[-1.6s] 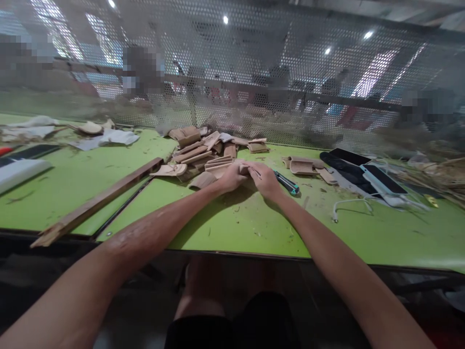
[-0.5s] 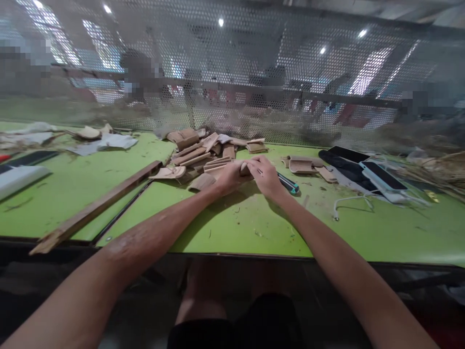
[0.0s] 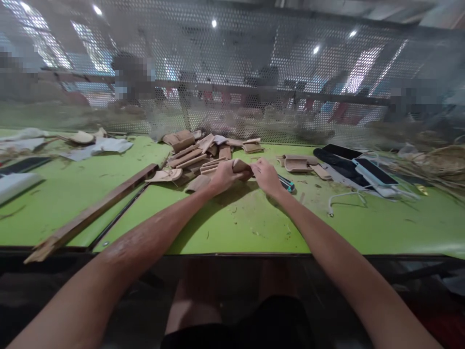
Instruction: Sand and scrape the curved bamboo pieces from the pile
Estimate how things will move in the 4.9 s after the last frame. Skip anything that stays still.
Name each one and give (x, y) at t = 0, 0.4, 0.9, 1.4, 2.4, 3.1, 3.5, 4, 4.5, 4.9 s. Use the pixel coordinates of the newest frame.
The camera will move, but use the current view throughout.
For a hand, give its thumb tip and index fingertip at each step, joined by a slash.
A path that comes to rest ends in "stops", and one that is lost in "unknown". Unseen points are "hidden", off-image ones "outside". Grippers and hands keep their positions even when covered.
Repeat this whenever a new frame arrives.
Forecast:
right hand: (252, 164)/(250, 171) (249, 164)/(244, 160) (251, 164)/(246, 168) (250, 160)/(247, 168) (245, 165)/(237, 169) (243, 165)/(233, 167) (242, 166)/(233, 167) (241, 164)/(233, 158) stops

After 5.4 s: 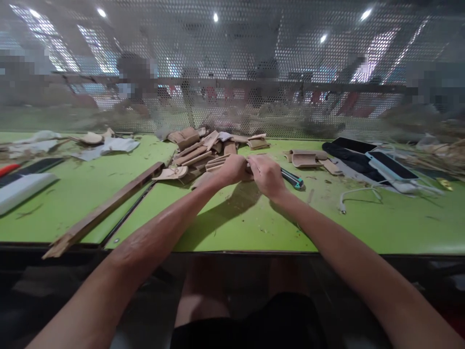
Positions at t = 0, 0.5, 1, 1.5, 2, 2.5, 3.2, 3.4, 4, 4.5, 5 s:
left hand: (249, 175)/(242, 175) (249, 176)/(243, 173) (243, 176)/(241, 174) (248, 172)/(244, 166) (252, 177)/(248, 171) (254, 178)/(251, 171) (255, 179)/(249, 175) stops

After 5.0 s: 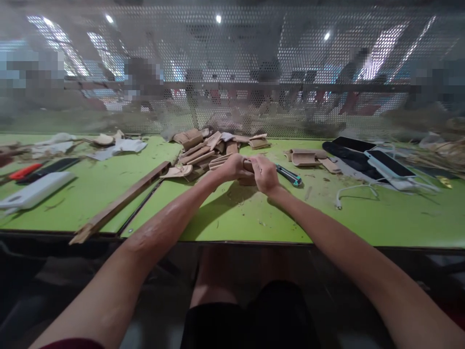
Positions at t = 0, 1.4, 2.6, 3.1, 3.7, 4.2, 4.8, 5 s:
curved brown bamboo piece: (248, 166) (252, 169) (255, 170) (253, 170) (257, 169) (256, 171) (253, 165) (250, 166)
small folded sandpaper: (258, 166) (269, 155) hidden hidden hidden hidden (272, 166) (273, 165)
left hand: (254, 176)/(248, 173) (258, 180)/(246, 174) (261, 180)/(256, 175) (258, 178)/(256, 175) (256, 178)/(254, 175) (261, 181)/(256, 175) (260, 172)/(258, 168) (259, 173)/(256, 167)
right hand: (251, 159)/(244, 162) (261, 151)/(255, 144) (256, 161)/(251, 169) (255, 161)/(250, 167) (257, 160)/(261, 169) (259, 163)/(262, 170) (268, 153)/(258, 155) (269, 151)/(259, 155)

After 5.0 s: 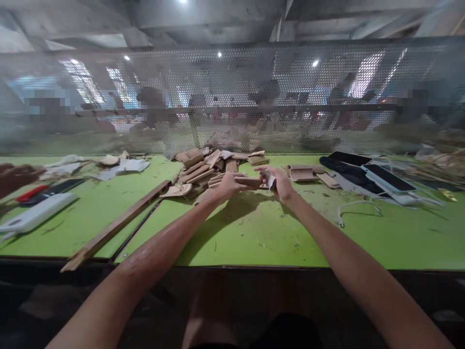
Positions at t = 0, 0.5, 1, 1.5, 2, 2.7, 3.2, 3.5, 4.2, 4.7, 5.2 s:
small folded sandpaper: (271, 181) (278, 176) (269, 179) (251, 184) (255, 185) (255, 181) stops
left hand: (257, 189)/(255, 183) (256, 188)/(264, 182) (261, 198)/(263, 192) (256, 192)/(257, 190) unknown
right hand: (266, 168)/(256, 171) (275, 159)/(265, 165) (267, 163)/(255, 165) (242, 184)/(237, 171) (248, 179)/(238, 174) (248, 176)/(237, 173) (250, 175)/(242, 173) (249, 175)/(241, 172) (249, 176)/(241, 168) (249, 175)/(238, 169) (250, 172)/(238, 170)

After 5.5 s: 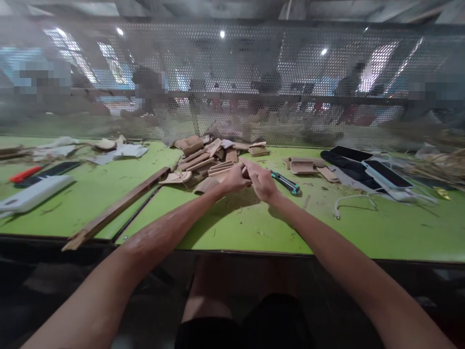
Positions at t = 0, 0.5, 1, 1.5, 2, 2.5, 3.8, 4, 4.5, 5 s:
small folded sandpaper: (255, 174) (259, 175) (253, 173) (253, 176) (255, 175) (268, 164) (255, 171) stops
right hand: (248, 167)/(237, 160) (250, 166)/(238, 162) (247, 165)/(236, 160) (246, 168)/(234, 160) (249, 169)/(240, 164) (262, 160)/(257, 156) (250, 168)/(243, 160) stops

